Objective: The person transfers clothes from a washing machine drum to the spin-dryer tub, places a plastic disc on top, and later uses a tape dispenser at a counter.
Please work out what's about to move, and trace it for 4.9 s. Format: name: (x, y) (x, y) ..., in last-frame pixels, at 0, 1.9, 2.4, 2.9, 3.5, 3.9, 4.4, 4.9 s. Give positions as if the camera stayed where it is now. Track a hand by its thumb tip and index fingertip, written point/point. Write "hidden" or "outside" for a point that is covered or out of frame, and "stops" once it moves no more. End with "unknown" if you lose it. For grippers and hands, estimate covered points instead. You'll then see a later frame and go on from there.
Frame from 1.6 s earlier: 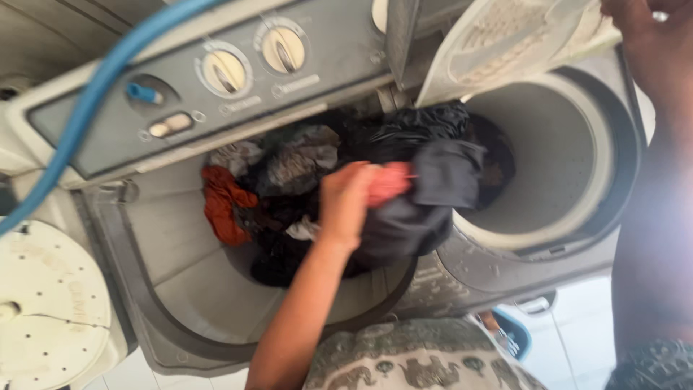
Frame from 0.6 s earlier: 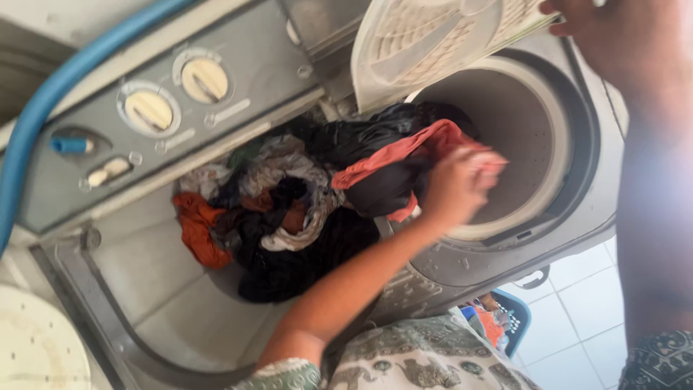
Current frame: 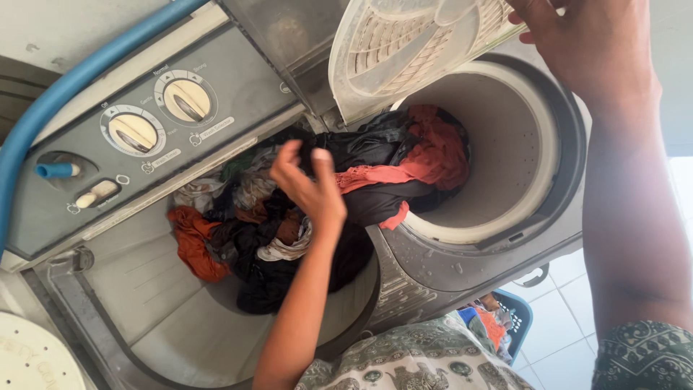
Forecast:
translucent plastic inner lid: (417, 49) hidden hidden (425, 37) (424, 15) (457, 18) (453, 22) (457, 4)
gray spin-dryer outer lid: (298, 43) (298, 43) (298, 43) (298, 43) (308, 19) outside outside outside
dark tangled clothes bunch: (276, 227) (277, 240) (274, 283) (273, 291) (280, 287) (283, 276) (233, 313) hidden
left hand: (327, 156)/(308, 149) (307, 228)/(278, 205) (296, 292)/(287, 286) (301, 292)/(290, 283) (306, 290)/(291, 278) (315, 275)/(287, 262) (388, 76)/(225, 3) (376, 19)/outside

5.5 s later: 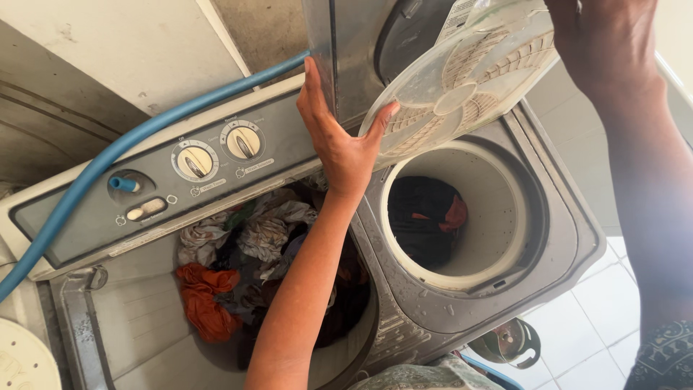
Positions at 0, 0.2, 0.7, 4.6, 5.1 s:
translucent plastic inner lid: (455, 99) (457, 102) (470, 101) (455, 98) (456, 97)
gray spin-dryer outer lid: (368, 49) (375, 51) (394, 65) (381, 44) (381, 46)
left hand: (399, 107)/(310, 69) (403, 114)/(315, 82) (405, 114)/(387, 128) (405, 82)/(357, 36) (399, 87)/(357, 40)
right hand: outside (570, 1)/(571, 3) (583, 29)/(576, 29) unknown

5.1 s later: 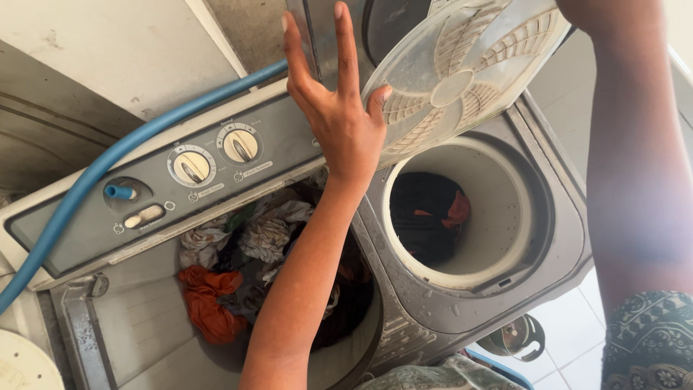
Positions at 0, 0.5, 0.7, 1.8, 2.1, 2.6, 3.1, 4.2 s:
translucent plastic inner lid: (452, 88) (454, 93) (457, 98) (472, 101) (416, 135) stops
gray spin-dryer outer lid: (374, 38) (368, 42) (370, 43) (408, 101) (350, 133) stops
dark tangled clothes bunch: hidden hidden hidden (290, 312) (290, 312) (323, 305) (315, 335) (490, 217)
left hand: (393, 80)/(348, 32) (397, 100)/(366, 61) (397, 111)/(372, 75) (414, 198)/(395, 175) (318, 231)/(286, 220) (331, 299)/(306, 283) (305, 351)/(302, 350) (549, 194)/(518, 140)

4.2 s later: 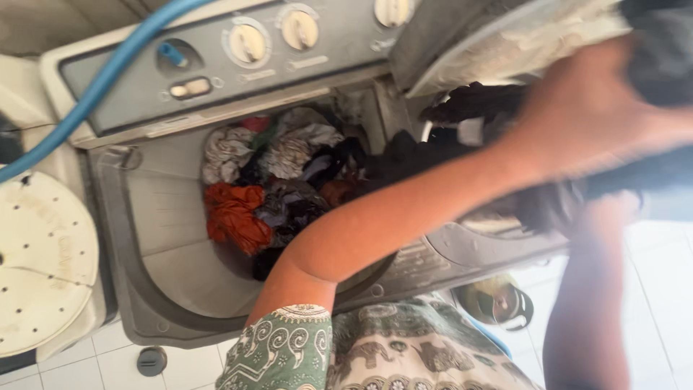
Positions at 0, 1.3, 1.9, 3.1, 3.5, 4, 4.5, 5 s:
dark tangled clothes bunch: (563, 163) (435, 140) (470, 135) (470, 135) (470, 135) (470, 135) hidden hidden
gray and beige patterned clothes: hidden (429, 217) (424, 200) (513, 186) (522, 184) (487, 187) stops
brownish-gray garment: hidden hidden (318, 220) (318, 220) (373, 202) (438, 154) (522, 151) (483, 158)
left hand: outside/(668, 54) (423, 107)/(439, 112) (372, 169)/(381, 181) (482, 134)/(461, 119) (368, 165)/(375, 180) (478, 168)/(457, 169) (551, 111)/(551, 100) (506, 114)/(527, 103)
right hand: (557, 136)/(561, 116) (458, 194)/(474, 178) (453, 191)/(453, 171) (561, 171)/(573, 153) (586, 165)/(586, 147) (493, 221)/(517, 161) (504, 192)/(516, 174) (458, 183)/(474, 185)

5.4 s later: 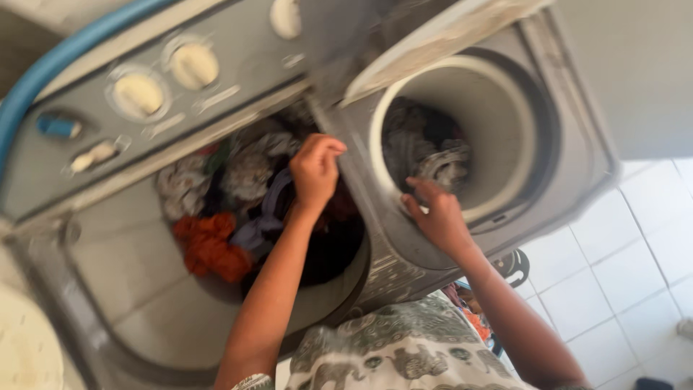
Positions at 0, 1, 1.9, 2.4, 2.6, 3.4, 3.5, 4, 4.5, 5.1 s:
lavender garment: (263, 222) (283, 214) (340, 311) (634, 244) (497, 139) (343, 179) (339, 179) (296, 237) (506, 93) (411, 120)
charcoal shorts: hidden (306, 262) (343, 160) (648, 80) (404, 189) (347, 206) stops
left hand: (328, 147)/(338, 145) (299, 242)/(290, 235) (362, 246)/(364, 255) outside/(638, 132) (474, 133)/(444, 108) (337, 203)/(319, 182) (320, 187)/(312, 184) (304, 236)/(314, 231) (522, 122)/(509, 49) (344, 170)/(338, 167)
right hand: (406, 196)/(410, 180) (352, 213)/(349, 199) (315, 222)/(311, 210) (466, 149)/(478, 132) (463, 141)/(465, 130) (473, 163)/(483, 150) (461, 164)/(466, 152) (334, 244)/(329, 186) (473, 121)/(500, 100) (492, 114)/(487, 119)

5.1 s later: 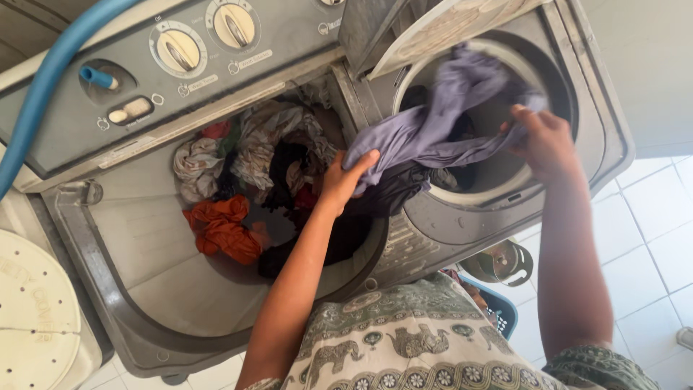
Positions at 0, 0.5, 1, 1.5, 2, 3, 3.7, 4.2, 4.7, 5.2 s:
translucent plastic inner lid: (449, 30) (449, 30) (449, 30) (449, 30) (449, 30) (449, 30) outside outside outside outside
gray spin-dryer outer lid: (379, 27) (379, 27) (379, 27) (379, 27) (379, 27) (379, 27) outside outside outside outside
lavender garment: (444, 108) (518, 91) (483, 138) (455, 140) stops
charcoal shorts: (392, 190) (399, 142) (398, 155) (389, 154) (386, 148) (381, 161) (394, 164) stops
left hand: (369, 158)/(360, 157) (539, 42)/(522, 75) (377, 105)/(369, 106) (351, 208)/(347, 225) (354, 161)/(359, 199) (375, 165)/(356, 201) (414, 39)/outside outside outside outside
right hand: (519, 110)/(512, 115) (537, 116)/(522, 113) (533, 135)/(525, 131) (506, 150)/(518, 133) (352, 233)/(355, 215) (468, 215)/(463, 205) (471, 26)/outside (484, 67)/(475, 29) (506, 146)/(513, 151) (467, 184)/(474, 162)

